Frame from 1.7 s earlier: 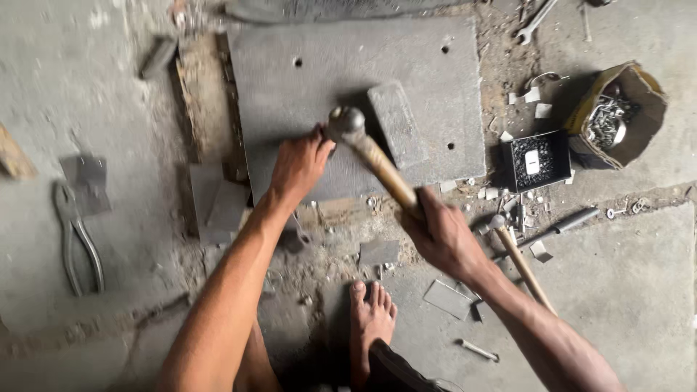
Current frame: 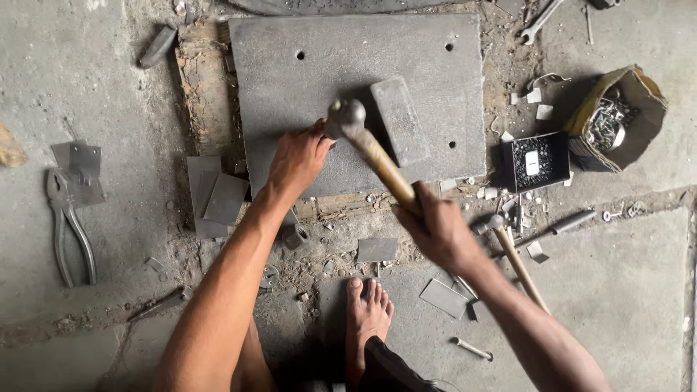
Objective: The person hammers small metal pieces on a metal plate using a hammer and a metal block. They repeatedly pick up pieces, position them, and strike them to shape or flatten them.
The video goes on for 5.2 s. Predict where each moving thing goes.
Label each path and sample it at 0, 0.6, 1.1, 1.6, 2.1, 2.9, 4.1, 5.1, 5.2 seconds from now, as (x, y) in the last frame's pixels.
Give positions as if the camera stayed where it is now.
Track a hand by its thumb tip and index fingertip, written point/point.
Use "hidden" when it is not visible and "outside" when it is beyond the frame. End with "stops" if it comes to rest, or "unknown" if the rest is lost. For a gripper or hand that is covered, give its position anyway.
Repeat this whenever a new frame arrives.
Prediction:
large ball-peen hammer with wooden handle: (383, 166) (443, 202) (429, 206) (532, 132) (413, 275) (411, 270) stops
short angular steel punch: (327, 130) (298, 113) (303, 116) (323, 121) (370, 208) (348, 222) stops
small square punched metal piece: hidden (337, 138) (337, 138) (337, 138) (337, 138) (308, 140) (330, 156) (337, 148) (337, 148)
short hollow steel cylinder: (294, 236) (294, 236) (294, 236) (294, 236) (303, 233) (317, 229) (326, 159) (334, 150) (334, 150)
left hand: (328, 137)/(328, 130) (311, 122)/(310, 111) (317, 127)/(316, 118) (323, 130)/(315, 129) (360, 210)/(352, 204) (314, 145)/(299, 126) (336, 165)/(329, 138) (294, 146)/(294, 136) (266, 126)/(269, 115)
right hand: (410, 203)/(420, 213) (437, 239)/(435, 238) (424, 245)/(423, 241) (444, 206)/(440, 226) (406, 282)/(405, 293) (314, 238)/(320, 229) (442, 273)/(443, 267) (421, 284)/(422, 272) (415, 284)/(420, 271)

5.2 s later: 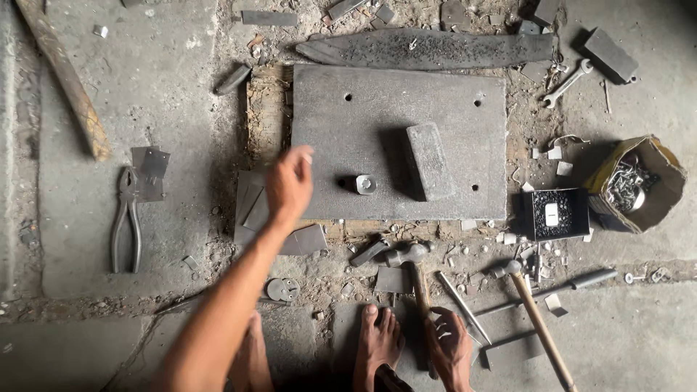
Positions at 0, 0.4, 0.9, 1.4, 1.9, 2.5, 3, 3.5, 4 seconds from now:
large ball-peen hammer with wooden handle: (423, 302) (414, 295) (412, 304) (481, 281) (458, 226) (423, 213) (446, 226) (431, 235) (437, 305)
thick tapered steel punch: (232, 78) (231, 70) (289, 93) (355, 162) (376, 178) (369, 175) (367, 175) (339, 155) (339, 335)
left hand: (304, 158)/(307, 149) (224, 76)/(221, 65) (307, 128)/(311, 125) (359, 172)/(363, 162) (373, 181)/(370, 172) (369, 180)/(366, 166) (366, 182)/(368, 166) (349, 155)/(353, 150) (338, 207)/(351, 204)
right hand: (428, 324)/(434, 310) (412, 326)/(425, 307) (403, 335)/(408, 312) (466, 312)/(465, 296) (460, 261)/(467, 247) (437, 259)/(442, 239) (443, 262)/(450, 239) (427, 266)/(434, 252) (431, 311)/(429, 308)

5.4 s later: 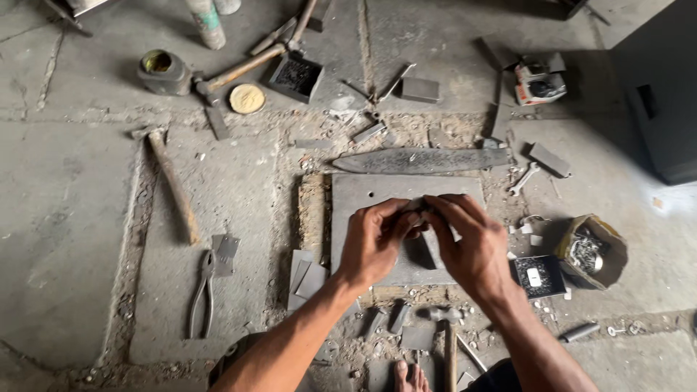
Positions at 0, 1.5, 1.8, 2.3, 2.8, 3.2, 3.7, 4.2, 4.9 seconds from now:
large ball-peen hammer with wooden handle: (451, 354) (451, 354) (451, 354) (451, 354) (451, 354) (451, 354) (451, 354) (442, 326) (399, 243)
small square punched metal piece: (415, 207) (415, 191) (407, 181) (406, 177) (396, 166) (330, 203) (354, 219) (364, 211) (369, 224)
short hollow steel cylinder: (415, 219) (421, 202) (408, 201) (410, 191) (398, 183) (382, 233) (384, 211) (391, 205) (391, 205)
left hand: (411, 221)/(419, 211) (411, 204)/(418, 201) (404, 196)/(412, 195) (405, 194)/(412, 183) (396, 179)/(401, 172) (332, 203)/(331, 198) (349, 225)/(341, 212) (361, 221)/(358, 207) (370, 239)/(359, 215)
right hand: (433, 213)/(429, 199) (431, 190)/(431, 184) (421, 185)/(422, 182) (426, 178)/(426, 174) (443, 166)/(444, 162) (454, 267)/(453, 267) (396, 225)/(381, 209) (437, 342)/(453, 318) (414, 271)/(420, 248)

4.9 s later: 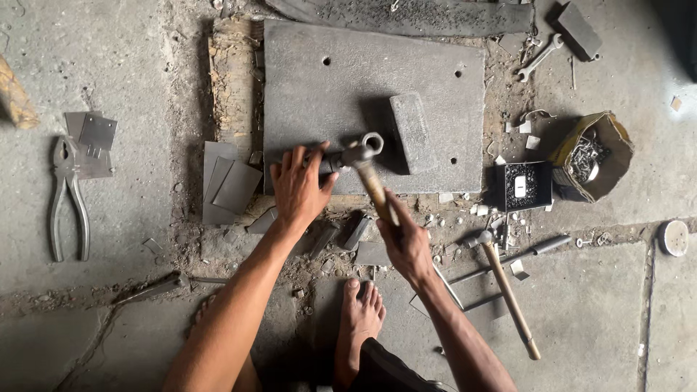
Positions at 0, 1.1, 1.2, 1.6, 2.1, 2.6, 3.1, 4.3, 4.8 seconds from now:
large ball-peen hammer with wooden handle: (376, 196) (378, 205) (379, 207) (373, 197) (369, 198) (373, 195) (372, 199) (359, 160) (350, 155)
small square punched metal piece: (337, 161) (335, 167) (335, 167) (334, 167) (336, 163) (338, 159) (338, 159) (319, 134) (324, 139)
left hand: (336, 177)/(322, 144) (334, 178)/(324, 154) (336, 179)/(324, 158) (339, 180)/(325, 163) (308, 164)/(305, 150) (305, 159)/(303, 145) (310, 160)/(310, 144) (308, 155)/(313, 147) (302, 156)/(306, 141)
right hand: (388, 228)/(399, 198) (382, 235)/(393, 206) (383, 233)/(395, 204) (383, 229)/(392, 199) (376, 223)/(383, 193) (377, 224)/(385, 192) (377, 220)/(384, 188) (369, 190)/(378, 156) (360, 184)/(367, 151)

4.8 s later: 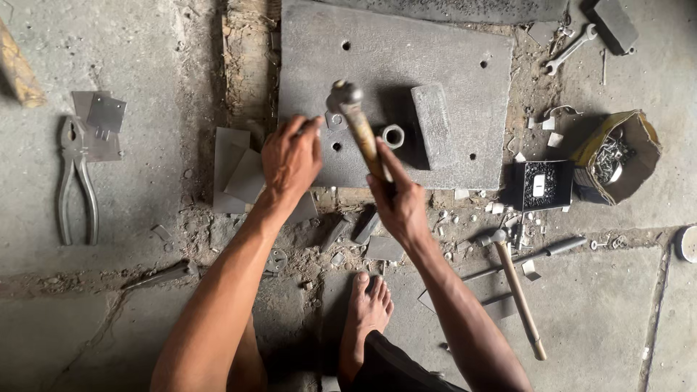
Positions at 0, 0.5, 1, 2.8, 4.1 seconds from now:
large ball-peen hammer with wooden handle: (366, 144) (367, 156) (375, 149) (442, 322) (442, 322)
small square punched metal piece: (335, 120) (329, 119) (336, 113) (564, 193) (564, 193)
short hollow steel cylinder: (392, 136) (392, 136) (392, 136) (392, 136) (405, 123)
small rectangular grey metal sheet: (246, 176) (246, 176) (246, 176) (246, 176) (351, 160)
left hand: (312, 138)/(317, 122) (311, 137)/(317, 123) (313, 137)/(319, 119) (346, 182)/(345, 174) (337, 154)/(339, 142)
right hand: (372, 173)/(382, 138) (373, 184)/(381, 151) (377, 183)/(387, 150) (547, 207)/(545, 210) (410, 138)/(407, 110)

